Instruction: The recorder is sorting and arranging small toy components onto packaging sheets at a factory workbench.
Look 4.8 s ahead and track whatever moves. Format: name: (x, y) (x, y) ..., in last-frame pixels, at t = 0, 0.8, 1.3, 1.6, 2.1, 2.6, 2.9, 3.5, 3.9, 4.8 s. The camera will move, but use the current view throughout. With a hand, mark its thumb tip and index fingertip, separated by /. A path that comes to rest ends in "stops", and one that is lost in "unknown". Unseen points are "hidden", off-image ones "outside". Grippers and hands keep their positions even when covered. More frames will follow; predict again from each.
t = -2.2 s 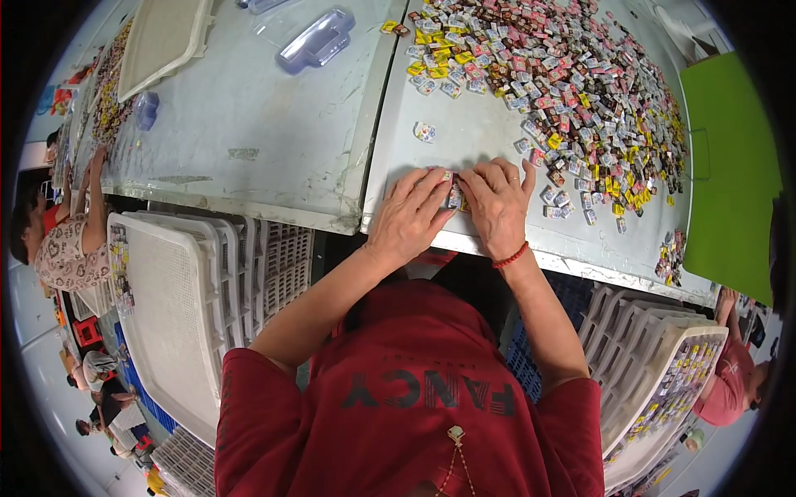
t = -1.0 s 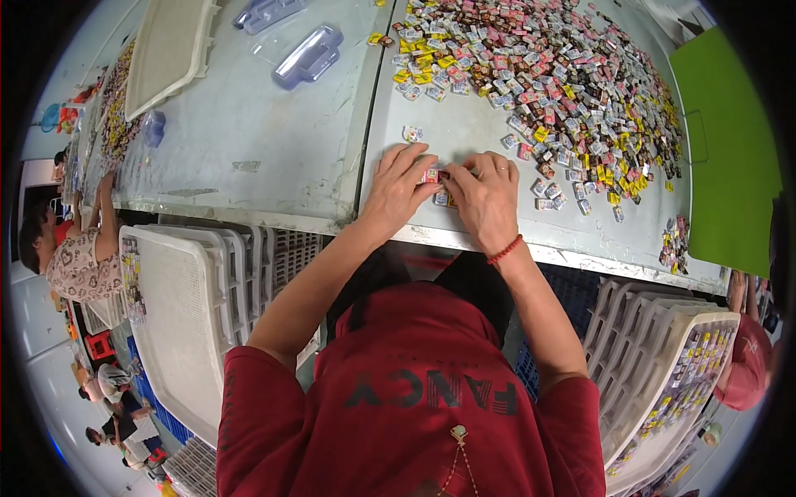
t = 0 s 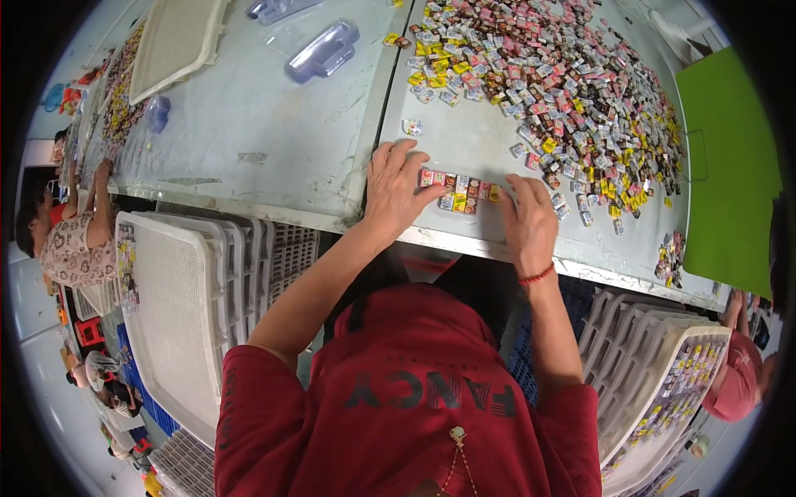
clear blister tray filled with mini cartons: (460, 193) (456, 186) (438, 179) (303, 141) (266, 118) stops
clear plastic blister tray: (286, 36) (286, 36) (286, 36) (286, 36) (286, 36) (324, 41) (327, 37) (455, 188) (474, 198) (474, 198)
white mini carton: hidden hidden hidden hidden hidden hidden (518, 151) (518, 151) (515, 152) (516, 173)
left hand: (437, 191)/(424, 158) (440, 173)/(434, 164) (419, 152)/(424, 152) (295, 124)/(300, 124) (279, 85)/(266, 82) (323, 60)/(324, 60) (324, 50)/(315, 56) (449, 216)/(453, 205) (503, 163)/(513, 149) (513, 187)/(524, 167)
right hand: (500, 191)/(510, 176) (501, 198)/(504, 188) (504, 198)/(509, 190) (509, 196)/(513, 188) (507, 203)/(512, 194) (491, 200)/(499, 189) (489, 201)/(497, 191) (529, 196)/(549, 177) (540, 174)/(548, 159) (534, 189)/(542, 176)

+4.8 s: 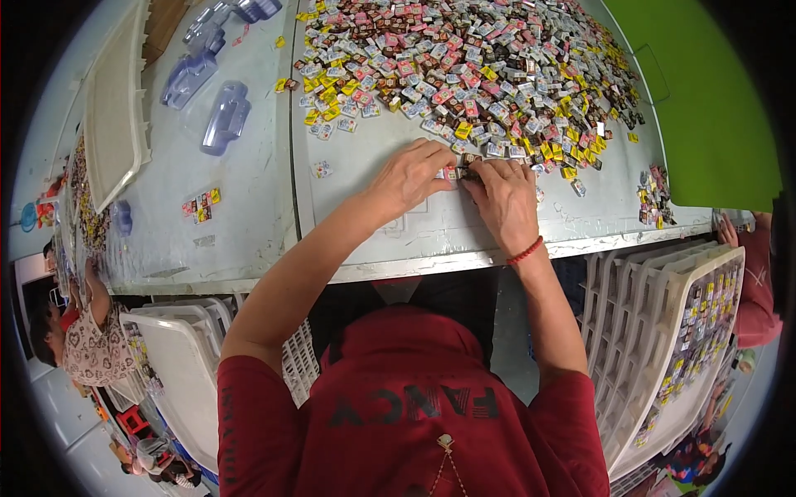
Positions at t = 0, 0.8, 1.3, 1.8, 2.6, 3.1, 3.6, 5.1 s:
white mini carton: (442, 174) (437, 180) (410, 194) (382, 210) (366, 208) (356, 207) stops
pink mini carton: (451, 174) (445, 181) hidden hidden hidden (366, 204) stops
black mini carton: (464, 173) (457, 182) (431, 196) (404, 211) (390, 205) (382, 202) stops
yellow mini carton: hidden hidden hidden hidden hidden (334, 112) (348, 134) (348, 137)
left hand: (448, 186)/(452, 163) (443, 192)/(452, 171) (452, 186)/(457, 170) (386, 215)/(391, 200) (373, 223)/(370, 199) (334, 125)/(332, 111) (342, 142)/(345, 128) (347, 146)/(343, 133)
right hand: (470, 181)/(474, 165) (463, 193)/(463, 154) (470, 188)/(466, 159) (416, 218)/(413, 200) (393, 216)/(383, 196) (411, 152)/(403, 135) (402, 131)/(384, 109) (346, 94)/(364, 91)

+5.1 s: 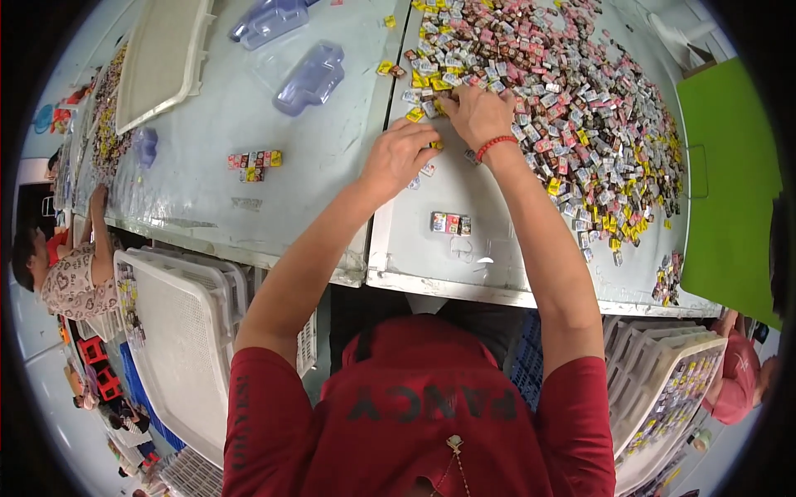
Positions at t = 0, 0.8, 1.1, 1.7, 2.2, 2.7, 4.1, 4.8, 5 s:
yellow mini carton: (437, 144) (435, 139) (454, 192) (470, 219) (469, 221) (469, 222) (467, 217) hidden hidden
brown mini carton: hidden (445, 94) (501, 201) (482, 222) (485, 218) (479, 221) (479, 215) hidden hidden
pink mini carton: hidden hidden hidden hidden (522, 236) (496, 218) hidden (495, 222) hidden
left hand: (433, 152)/(433, 138) (430, 150)/(430, 136) (446, 200)/(443, 183) (465, 233)/(467, 223) (469, 233)/(480, 219) (469, 232)/(476, 215) (418, 215)/(416, 196) (506, 206)/(514, 182) (509, 212)/(519, 192)
right hand: (444, 100)/(460, 103) (443, 98)/(461, 96) (501, 200)/(507, 186) (486, 231)/(489, 214) (514, 238)/(506, 217) (496, 217)/(497, 203) (425, 118)/(424, 112) (550, 198)/(532, 178) (544, 208)/(531, 189)

